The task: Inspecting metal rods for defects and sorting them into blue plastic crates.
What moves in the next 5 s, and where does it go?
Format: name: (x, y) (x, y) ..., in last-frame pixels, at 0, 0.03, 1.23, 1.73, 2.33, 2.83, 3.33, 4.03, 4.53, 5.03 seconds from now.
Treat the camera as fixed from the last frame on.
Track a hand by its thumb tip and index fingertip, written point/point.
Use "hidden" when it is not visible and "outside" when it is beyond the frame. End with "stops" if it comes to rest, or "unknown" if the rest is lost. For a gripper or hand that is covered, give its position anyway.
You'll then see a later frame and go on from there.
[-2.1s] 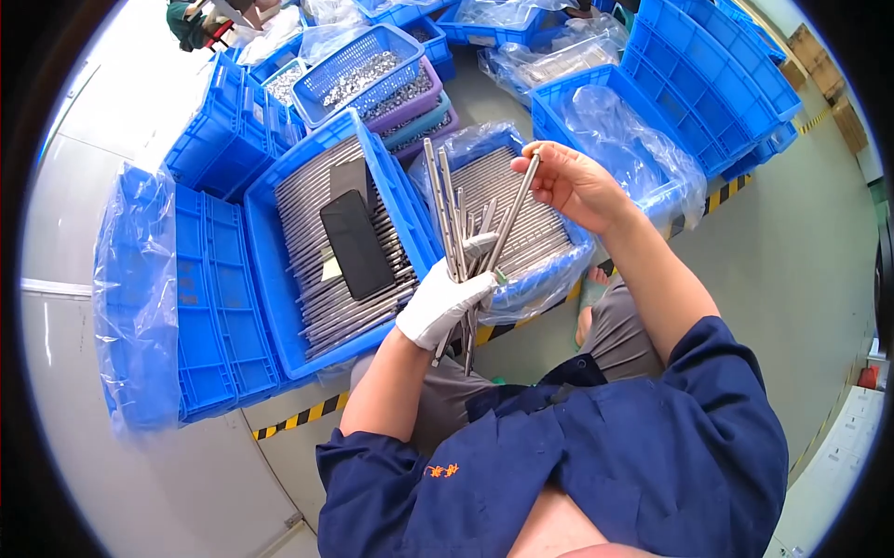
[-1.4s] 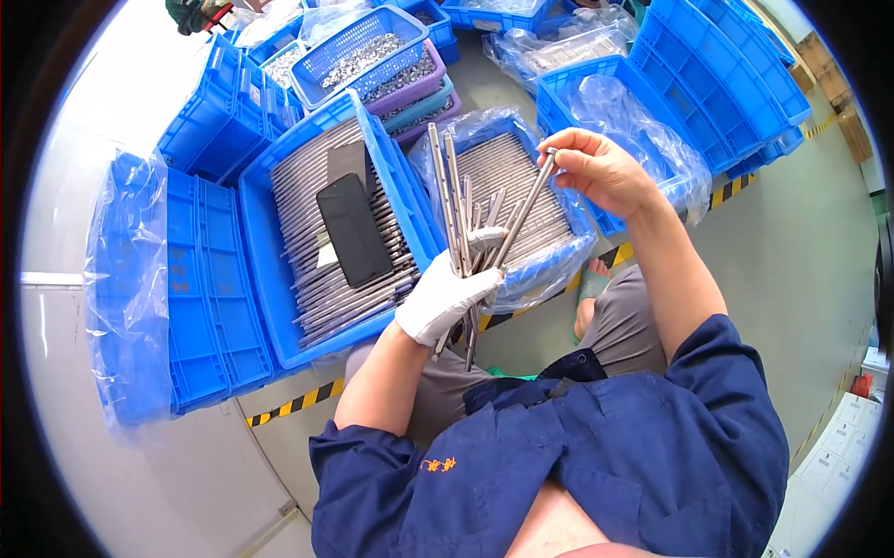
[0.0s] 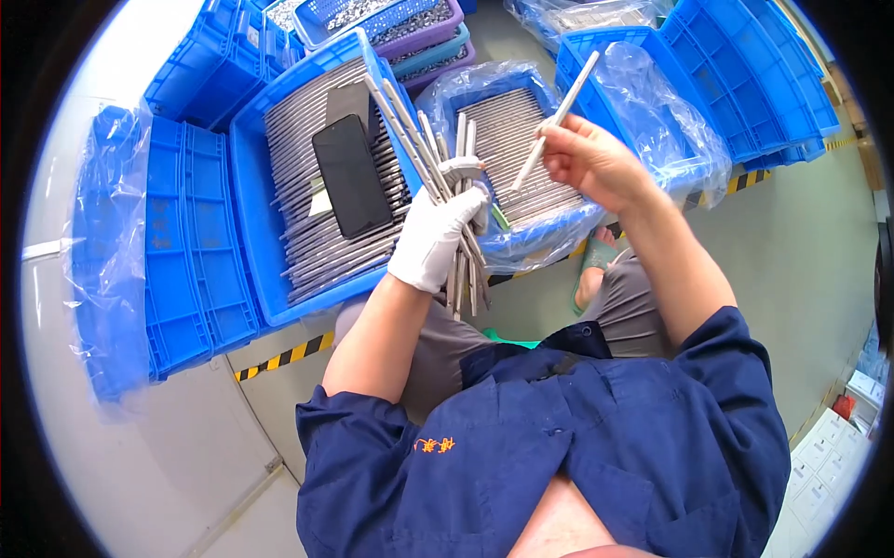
bundle of metal rods: (450, 202) (446, 201) (506, 232) (489, 227) (458, 207) (451, 208) (418, 201) (512, 270) (500, 264) (434, 208)
single metal rod: hidden hidden (540, 190) (529, 174) (562, 135) (490, 241) (549, 296) hidden hidden hidden
single metal rod: hidden hidden hidden hidden (414, 144) (403, 154) (367, 168) (547, 195) (519, 171) (533, 182)
left hand: (483, 192)/(480, 165) (482, 192)/(478, 164) (535, 241)/(528, 252) (523, 226)/(521, 236) (488, 207)/(487, 177) (474, 193)/(461, 151) (417, 176)/(398, 134) (531, 275)/(539, 267) (532, 260)/(540, 232) (460, 185)/(457, 134)
right hand: (542, 125)/(534, 130) (539, 137)/(531, 142) (570, 136)/(559, 132) (528, 187)/(522, 180) (553, 149)/(542, 150) (496, 285)/(490, 288) (557, 306)/(535, 301) (577, 134)/(567, 128) (519, 200)/(511, 192) (538, 147)/(520, 165)

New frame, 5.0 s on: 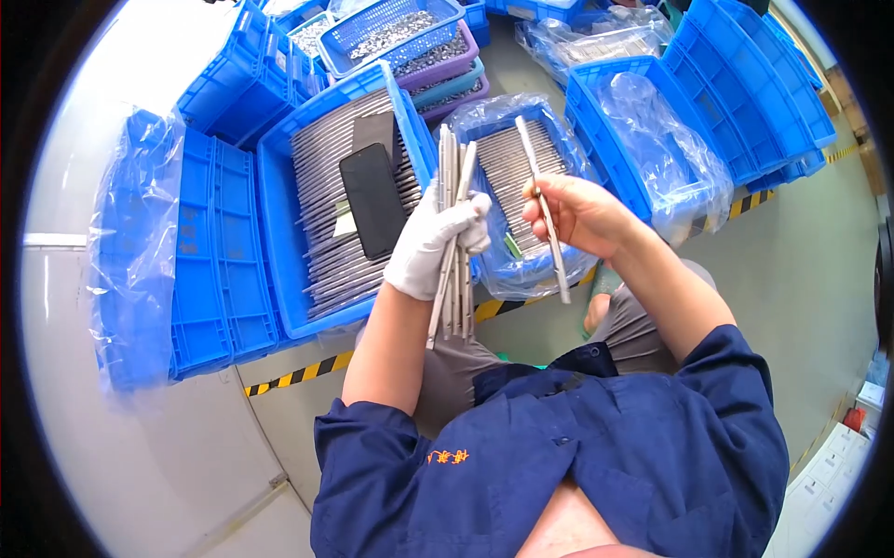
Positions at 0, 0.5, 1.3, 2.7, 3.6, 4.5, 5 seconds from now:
bundle of metal rods: (454, 232) (479, 233) (446, 223) (91, 297) hidden hidden hidden
single metal rod: (543, 209) (534, 285) hidden hidden hidden hidden hidden
left hand: (478, 211)/(474, 165) (503, 212)/(510, 204) (450, 199)/(435, 193) (80, 286)/(77, 306) (133, 302)/(136, 314) unknown
right hand: (548, 177)/(531, 193) (517, 240)/(508, 259) (538, 207)/(509, 218) (517, 137)/(507, 150) (548, 142)/(539, 153) (652, 123)/(639, 135) (742, 179)/(733, 187)

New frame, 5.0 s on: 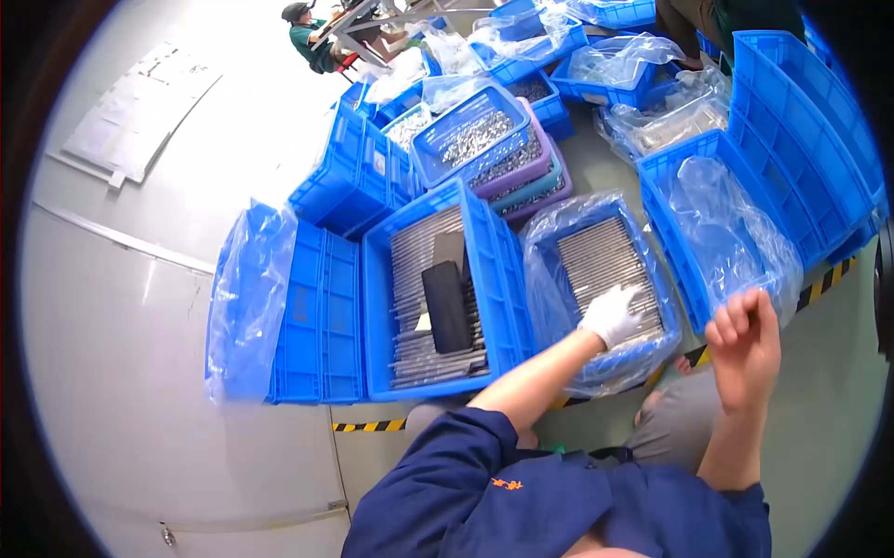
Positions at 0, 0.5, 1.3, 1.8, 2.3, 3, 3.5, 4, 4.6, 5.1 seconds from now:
bundle of metal rods: hidden (631, 333) (631, 333) (632, 335) (627, 320) (538, 466) (498, 479) (543, 398) (521, 308) (502, 306)
left hand: (641, 314)/(641, 290) (615, 350)/(613, 310) (613, 332)/(612, 318) (618, 332)/(615, 335) (621, 340)/(616, 337) (549, 416)/(551, 414) (517, 402)/(539, 412) (540, 402)/(586, 411) (538, 337)/(550, 336) (528, 339)/(537, 339)
right hand: (766, 293)/(751, 307) (760, 294)/(746, 317) (740, 280)/(724, 302) (738, 281)/(719, 303) (746, 277)/(727, 289) (538, 440)/(534, 441) (511, 471)/(515, 474) (555, 341)/(551, 358) (593, 309)/(575, 293) (582, 305)/(573, 281)

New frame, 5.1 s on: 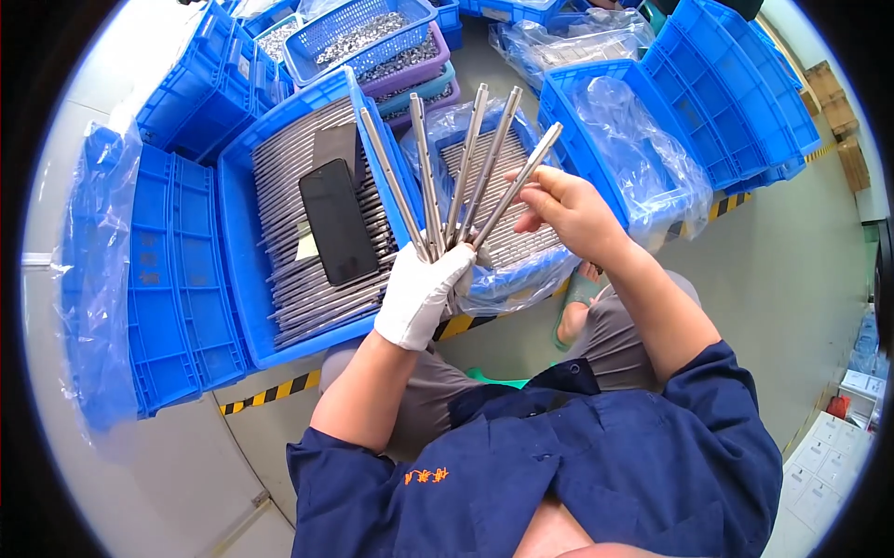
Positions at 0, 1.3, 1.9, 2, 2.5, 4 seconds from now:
bundle of metal rods: (447, 195) (438, 198) (426, 194) (426, 192) (405, 187) (428, 211)
single metal rod: (515, 187) (516, 196) (538, 163) (530, 187) (467, 289) hidden
single metal rod: hidden hidden hidden hidden (462, 146) (502, 249)
left hand: (468, 243)/(474, 244) (469, 254)/(471, 242) (464, 241)/(468, 229) (465, 243)/(471, 228) (437, 240)/(445, 220) (468, 244)/(472, 227)
right hand: (526, 200)/(508, 174) (570, 146)/(547, 124) (518, 183)/(506, 181) (517, 190)/(507, 201) (512, 366)/(506, 358) (498, 238)/(498, 253)

